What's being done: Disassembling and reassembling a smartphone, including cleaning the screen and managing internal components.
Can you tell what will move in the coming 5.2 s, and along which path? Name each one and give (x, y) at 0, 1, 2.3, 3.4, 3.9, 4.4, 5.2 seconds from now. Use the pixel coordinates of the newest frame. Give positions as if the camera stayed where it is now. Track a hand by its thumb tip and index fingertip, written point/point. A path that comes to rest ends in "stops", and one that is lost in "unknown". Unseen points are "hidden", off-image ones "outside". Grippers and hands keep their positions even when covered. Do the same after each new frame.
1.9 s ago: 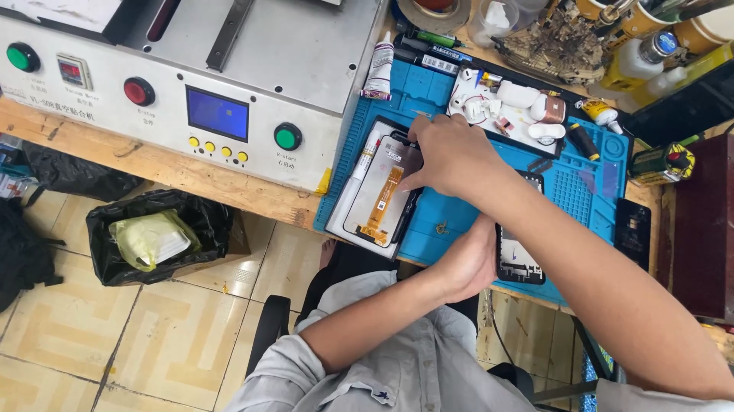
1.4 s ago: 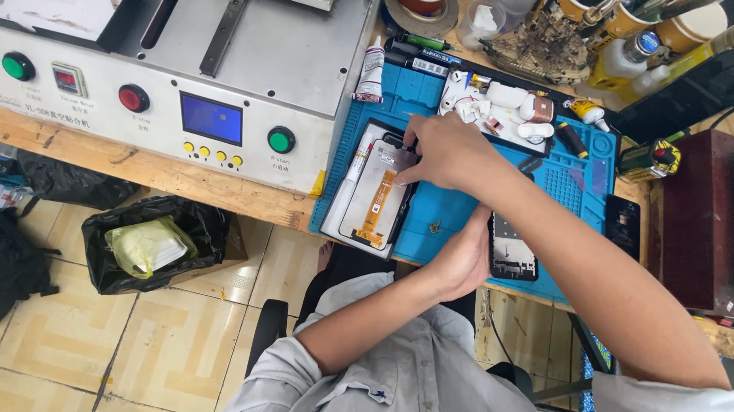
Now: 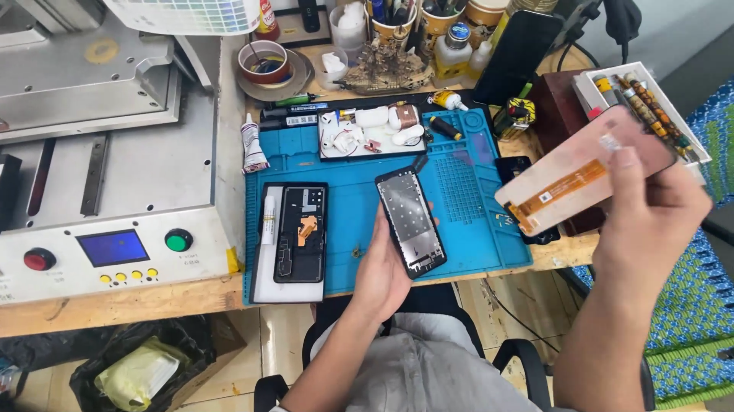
phone display panel with orange flex cable: (585, 172) (511, 213) (430, 219) (458, 212) (452, 222) (480, 212) (472, 212)
phone chassis with metal midframe: (411, 222) (397, 225) (384, 233) stops
left hand: (382, 217)/(400, 189) (373, 230)/(363, 196) (362, 242)/(371, 204) (359, 237)/(373, 201) (361, 238)/(370, 200) (365, 240)/(366, 204) (368, 241)/(369, 203)
right hand: (622, 148)/(613, 154) (517, 245)/(561, 170) (424, 241)/(422, 176) (454, 240)/(467, 172) (445, 243)/(461, 179) (476, 221)/(511, 160) (463, 226)/(501, 166)

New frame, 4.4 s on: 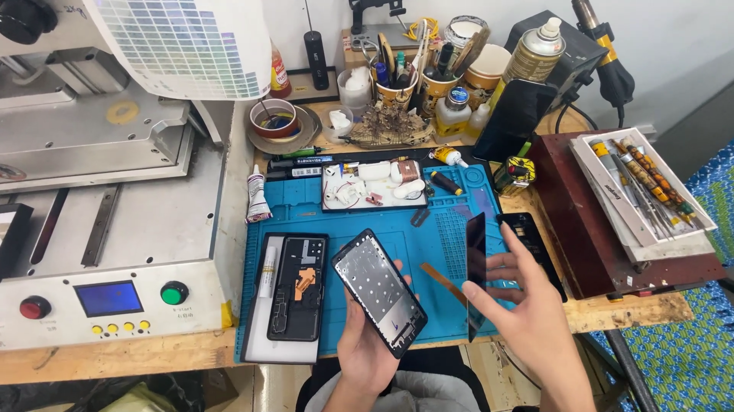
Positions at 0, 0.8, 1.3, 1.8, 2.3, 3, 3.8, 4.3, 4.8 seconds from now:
phone display panel with orange flex cable: (476, 275) (469, 274) (436, 286) (451, 295) stops
right hand: (472, 286)/(507, 223) (458, 289)/(498, 228) (434, 310)/(449, 252) (534, 382)/(559, 372) outside/(539, 408) outside outside outside outside

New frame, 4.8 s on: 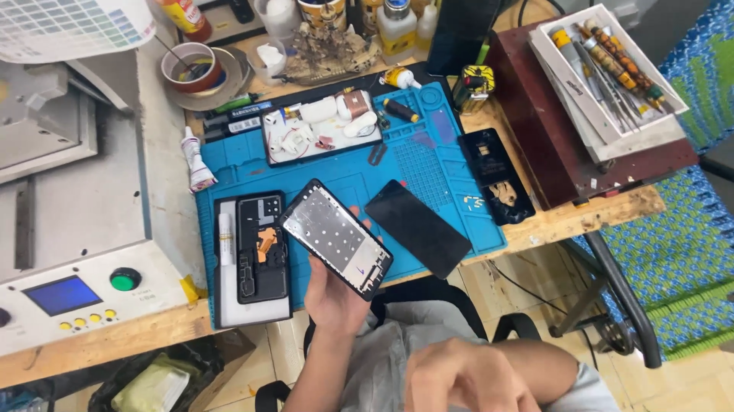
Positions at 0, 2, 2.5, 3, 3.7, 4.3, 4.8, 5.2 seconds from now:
phone display panel with orange flex cable: (419, 229) (419, 229) (419, 229) (409, 231) (451, 243) (421, 271) (416, 261) (402, 256)
phone chassis with metal midframe: (336, 239) (343, 244) (340, 248) (339, 251) (341, 244) (340, 243) (352, 242) (376, 248)
left hand: (314, 256)/(333, 210) (323, 262)/(332, 215) (318, 267)/(313, 212) (316, 273)/(311, 213) (322, 269)/(314, 213) (323, 268)/(312, 213) (340, 267)/(324, 207) (381, 280)/(379, 222)

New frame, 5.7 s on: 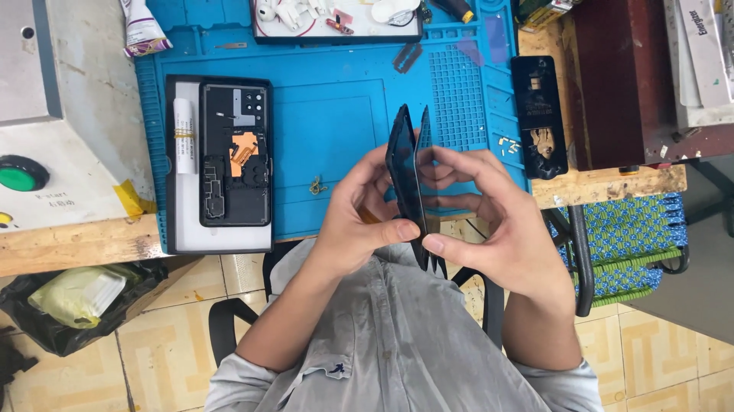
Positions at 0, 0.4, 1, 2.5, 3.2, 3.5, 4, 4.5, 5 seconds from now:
phone display panel with orange flex cable: (428, 187) (424, 186) (423, 189) (417, 178) (414, 210) (411, 215) (423, 165) (399, 149) (395, 146)
phone chassis with metal midframe: (405, 183) (402, 182) (399, 180) (403, 177) (396, 207) (400, 211) (416, 158) (398, 147) (399, 139)
left hand: (412, 230)/(409, 145) (411, 229)/(407, 147) (408, 227)/(404, 145) (420, 218)/(408, 143) (404, 262)/(417, 163) (407, 272)/(415, 157) (391, 239)/(351, 161) (404, 217)/(418, 202) (358, 214)/(314, 133)
right hand: (426, 241)/(436, 153) (423, 243)/(433, 153) (423, 247)/(432, 156) (422, 234)/(422, 159) (399, 261)/(408, 205) (402, 273)/(411, 207) (455, 171)/(422, 139) (426, 154)/(403, 132) (417, 159)/(402, 121)

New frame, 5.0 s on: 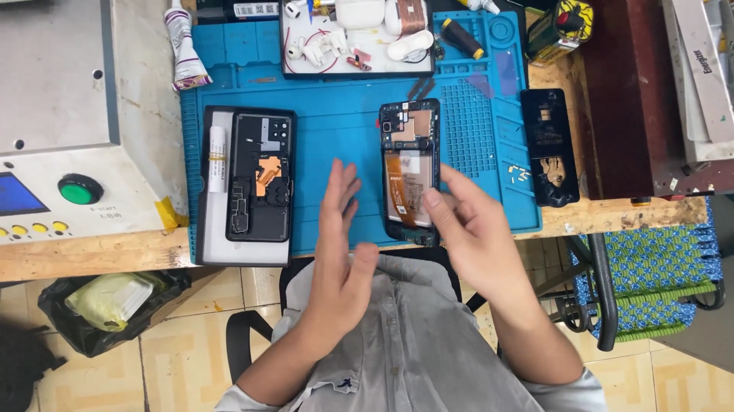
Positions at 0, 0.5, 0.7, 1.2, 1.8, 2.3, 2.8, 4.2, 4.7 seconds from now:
phone display panel with orange flex cable: (407, 177) (343, 190) (346, 190) (343, 204) stops
phone chassis with metal midframe: (411, 172) (343, 190) (346, 190) (343, 204) stops
left hand: (369, 241)/(333, 166) (293, 173)/(359, 138) (297, 169)/(361, 137) (297, 181)/(364, 152) (294, 182)/(359, 149) (298, 182)/(362, 150) (297, 179)/(366, 151) (298, 176)/(365, 148) (296, 180)/(357, 150)
right hand: (427, 191)/(414, 155) (381, 190)/(359, 158) outside outside outside outside outside unknown

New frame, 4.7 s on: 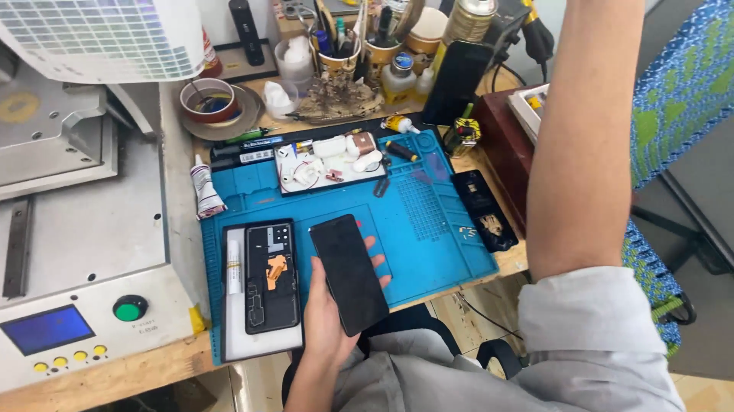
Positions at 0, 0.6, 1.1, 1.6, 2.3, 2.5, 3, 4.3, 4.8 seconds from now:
phone display panel with orange flex cable: (349, 275) (353, 273) (357, 265) (362, 272) (365, 271) (364, 271) (362, 266) (369, 277) (373, 282)
phone chassis with metal midframe: (349, 275) (353, 273) (357, 265) (362, 272) (365, 271) (364, 271) (362, 266) (369, 277) (373, 282)
small white cleaning wipe: hidden outside hidden hidden (397, 253) (380, 266) (396, 340) (327, 223) (385, 228)
left hand: (313, 259)/(352, 230) (316, 260)/(351, 231) (320, 252)/(358, 221) (325, 253)/(363, 227) (326, 244)/(372, 225) (331, 243)/(367, 228) (329, 247)/(373, 232) (337, 263)/(370, 246) (343, 263)/(388, 245)

